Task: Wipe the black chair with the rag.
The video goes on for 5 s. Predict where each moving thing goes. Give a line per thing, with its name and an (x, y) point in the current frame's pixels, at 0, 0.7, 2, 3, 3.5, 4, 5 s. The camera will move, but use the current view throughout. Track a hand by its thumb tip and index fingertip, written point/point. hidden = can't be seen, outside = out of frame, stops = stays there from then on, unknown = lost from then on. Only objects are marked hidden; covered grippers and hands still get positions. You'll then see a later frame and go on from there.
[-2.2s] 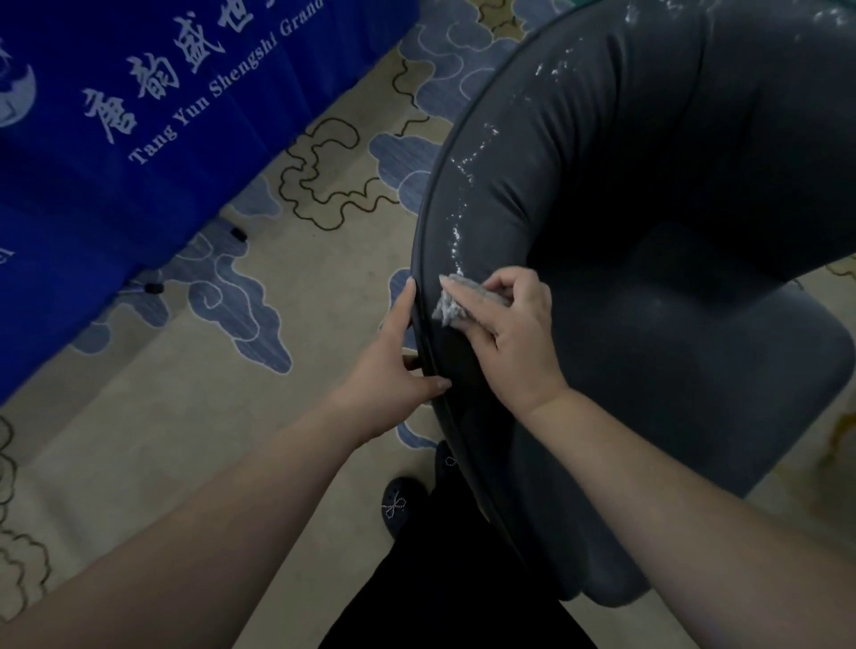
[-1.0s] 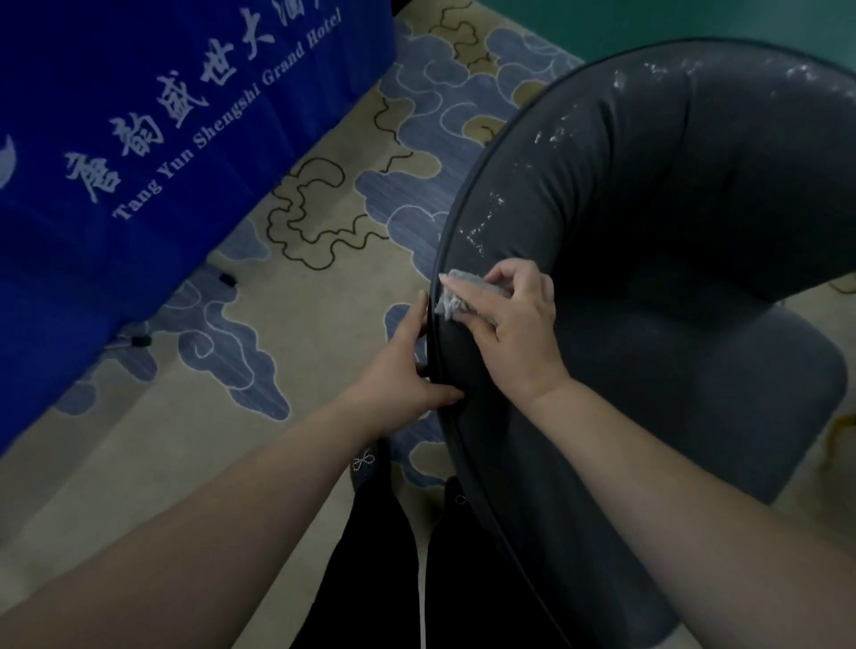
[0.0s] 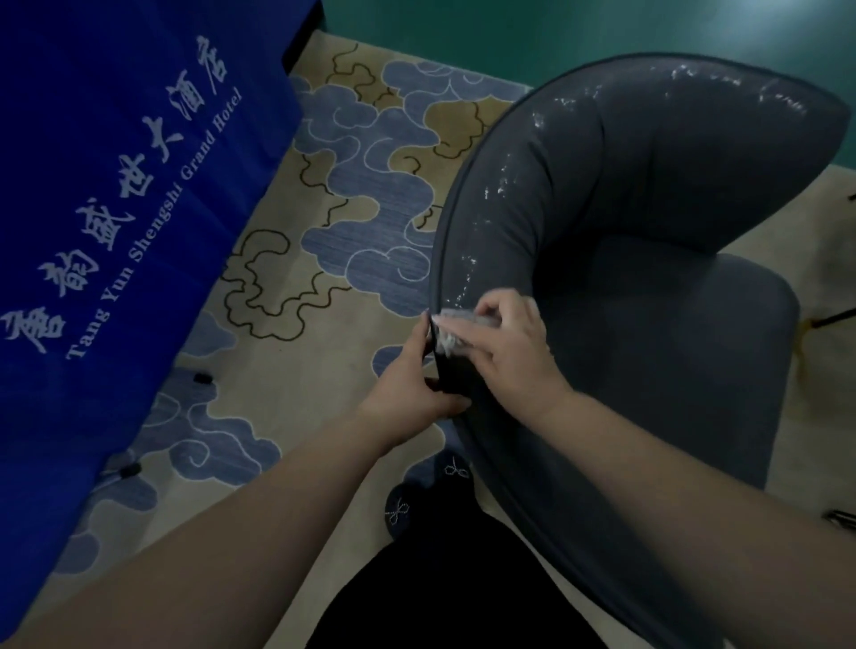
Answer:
crumpled gray rag: (456, 332) (457, 311) (467, 217) (497, 175) (502, 165) (501, 165) (545, 104)
left hand: (465, 405)/(434, 311) (462, 376)/(455, 288) (458, 286)/(444, 202) (457, 248)/(461, 165) (465, 223)/(470, 145) (474, 213)/(484, 135) (501, 154)/(534, 89)
right hand: (458, 341)/(438, 314) (458, 321)/(440, 295) (470, 230)/(463, 196) (492, 192)/(507, 162) (503, 177)/(508, 152) (500, 174)/(504, 152) (545, 117)/(552, 91)

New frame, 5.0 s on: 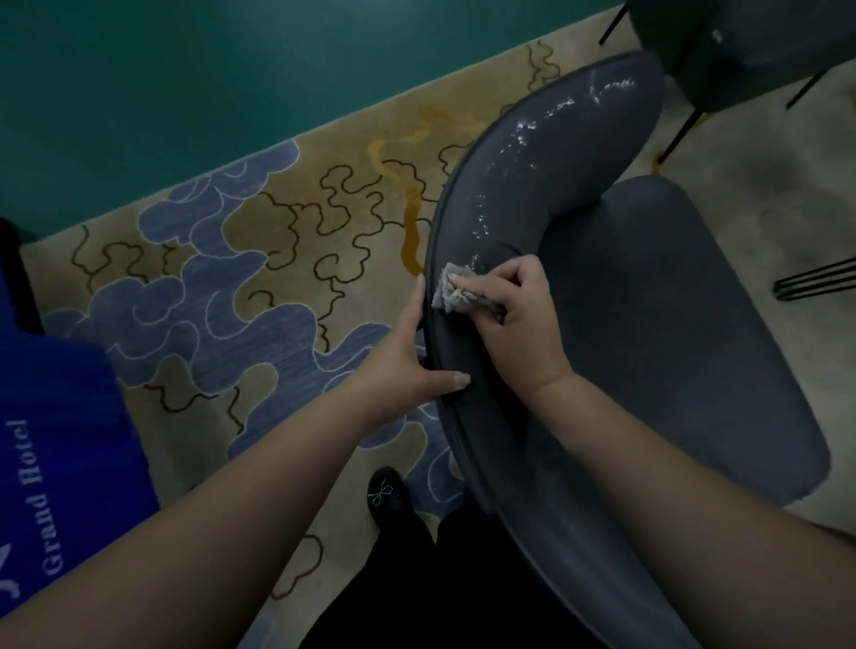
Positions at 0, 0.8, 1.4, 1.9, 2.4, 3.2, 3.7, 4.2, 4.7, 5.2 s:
crumpled gray rag: (457, 290) (462, 257) (465, 205) (472, 175) (484, 174) (506, 142) (538, 103) (570, 86) (582, 83) (591, 85)
left hand: (467, 381)/(422, 273) (464, 322)/(430, 228) (464, 289)/(441, 195) (461, 249)/(459, 161) (467, 225)/(470, 144) (489, 183)/(503, 115) (499, 158)/(533, 95) (508, 143)/(557, 75) (529, 128)/(573, 74) (559, 112)/(593, 68)
right hand: (468, 301)/(455, 275) (478, 270)/(462, 243) (476, 214)/(466, 193) (476, 185)/(472, 163) (490, 189)/(488, 158) (505, 157)/(505, 124) (538, 112)/(544, 82) (567, 99)/(582, 64) (578, 101)/(592, 64) (585, 103)/(599, 64)

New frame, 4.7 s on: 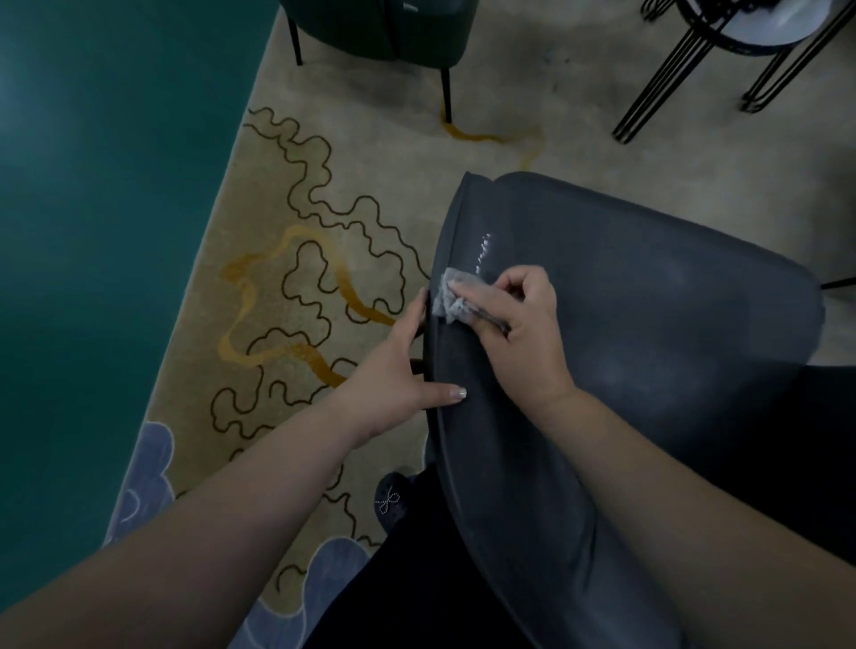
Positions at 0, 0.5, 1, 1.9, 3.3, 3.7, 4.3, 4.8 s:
crumpled gray rag: (459, 297) (463, 284) (469, 248) (496, 200) (490, 285) (490, 245) (507, 191) (390, 63)
left hand: (465, 394)/(434, 286) (470, 346)/(435, 250) (470, 315)/(443, 235) (469, 274)/(442, 209) (450, 242)/(444, 206) (450, 240)/(442, 204) (337, 205)/(343, 169) (203, 86)/(228, 60)
right hand: (469, 311)/(454, 278) (471, 298)/(455, 266) (480, 260)/(477, 216) (496, 212)/(501, 178) (495, 308)/(503, 265) (491, 270)/(502, 220) (506, 198)/(515, 164) (383, 58)/(405, 44)

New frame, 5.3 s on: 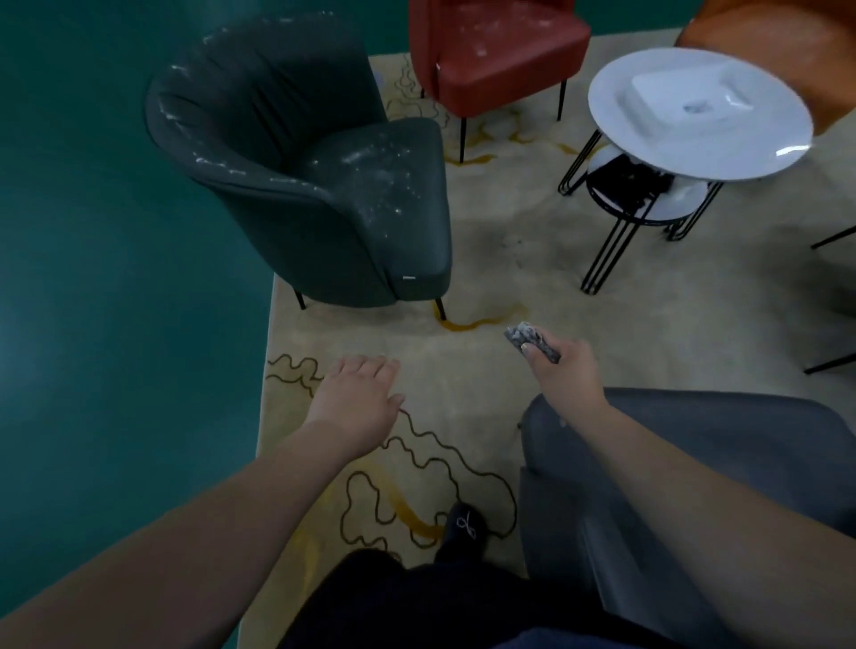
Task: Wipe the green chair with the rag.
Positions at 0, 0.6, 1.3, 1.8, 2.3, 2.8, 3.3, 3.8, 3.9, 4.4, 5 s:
crumpled gray rag: (530, 340) (518, 199) (508, 86) (453, 59) (392, 55) (345, 92) (353, 189) (369, 221) (354, 225) (359, 236) (391, 222)
left hand: (403, 386)/(396, 350) (413, 232)/(414, 207) (439, 126)/(426, 115) (410, 123)/(388, 121) (374, 124)/(350, 126) (375, 156)/(353, 168) (395, 220)/(380, 235) (406, 239)/(394, 255) stops
right hand: (528, 342)/(525, 332) (515, 200)/(516, 194) (508, 86)/(502, 85) (452, 61)/(443, 63) (394, 55)/(387, 57) (347, 91)/(334, 94) (357, 188)/(344, 193) (372, 216)/(362, 221) (359, 220)/(344, 223) (362, 232)/(351, 238) (392, 215)/(389, 228)

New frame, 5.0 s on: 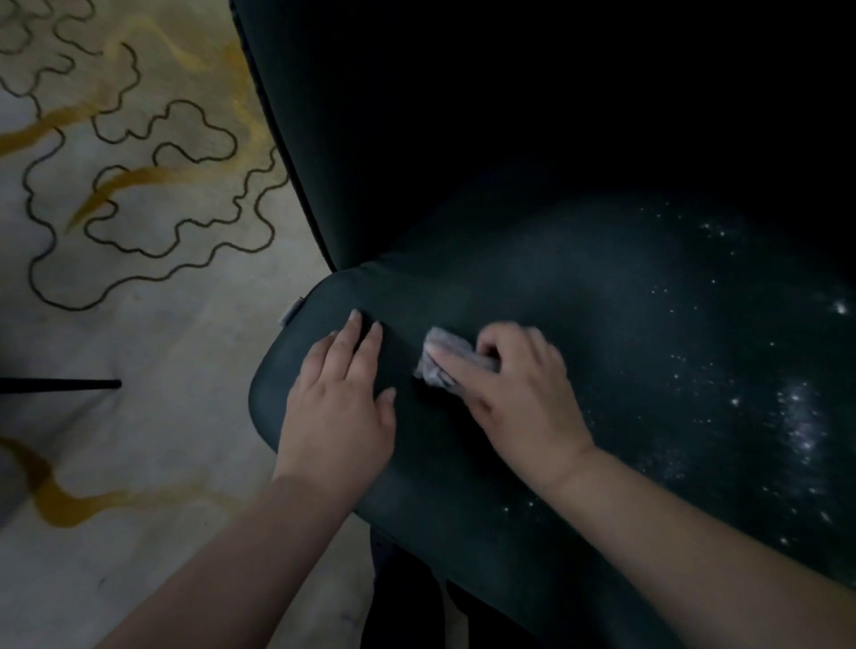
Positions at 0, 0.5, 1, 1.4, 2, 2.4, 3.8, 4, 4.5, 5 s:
crumpled gray rag: (447, 361) (487, 402) (531, 387) (489, 442) (495, 453) (550, 441) (580, 331) (635, 260) (583, 228) (773, 169)
left hand: (387, 391)/(369, 326) (377, 408)/(374, 339) (385, 418)/(387, 354) (386, 422)/(386, 358) (387, 426)/(388, 361) (409, 430)/(413, 366) (503, 349)/(502, 287) (497, 344)/(497, 286) (508, 330)/(501, 270) (575, 297)/(552, 230)
right hand: (467, 377)/(434, 343) (506, 427)/(485, 377) (535, 417)/(538, 361) (502, 465)/(487, 418) (511, 477)/(505, 424) (557, 468)/(561, 415) (582, 344)/(579, 323) (632, 287)/(646, 234) (588, 247)/(597, 203) (767, 179)/(774, 160)

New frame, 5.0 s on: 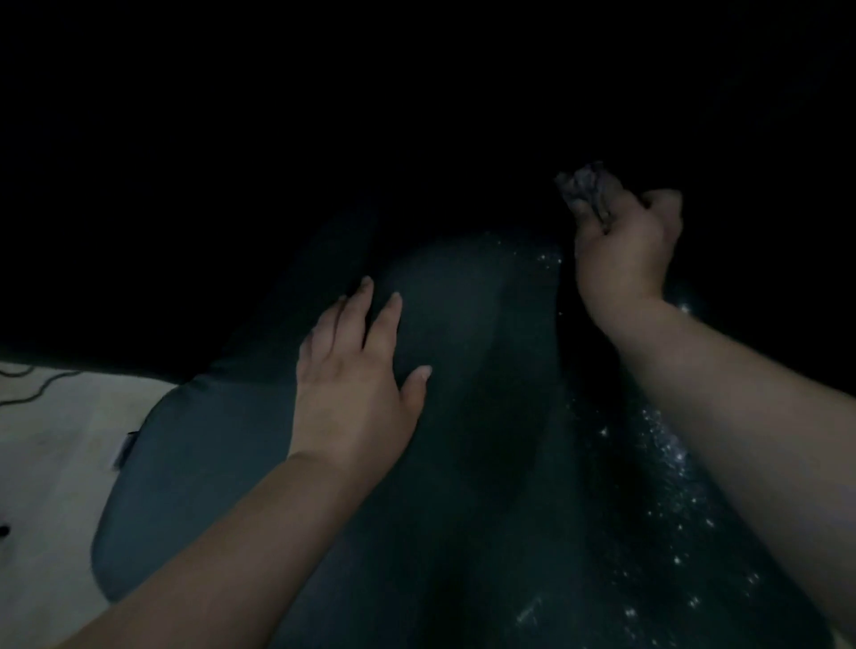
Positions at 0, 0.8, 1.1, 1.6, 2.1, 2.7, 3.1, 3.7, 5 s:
crumpled gray rag: (587, 191) (534, 251) (486, 240) (531, 313) (596, 324) (652, 320) (610, 352) (598, 387) (742, 369)
left hand: (422, 368)/(386, 299) (450, 333)/(419, 268) (451, 334)/(425, 267) (484, 335)/(472, 260) (529, 337)/(529, 271) (534, 334)/(539, 270) (526, 343)/(526, 281) (480, 384)/(486, 324) (527, 433)/(545, 367)
right hand: (584, 202)/(585, 182) (544, 266)/(544, 224) (498, 261)/(490, 225) (550, 347)/(532, 302) (609, 351)/(606, 300) (651, 349)/(673, 290) (613, 385)/(607, 339) (597, 418)/(600, 361) (739, 388)/(759, 347)

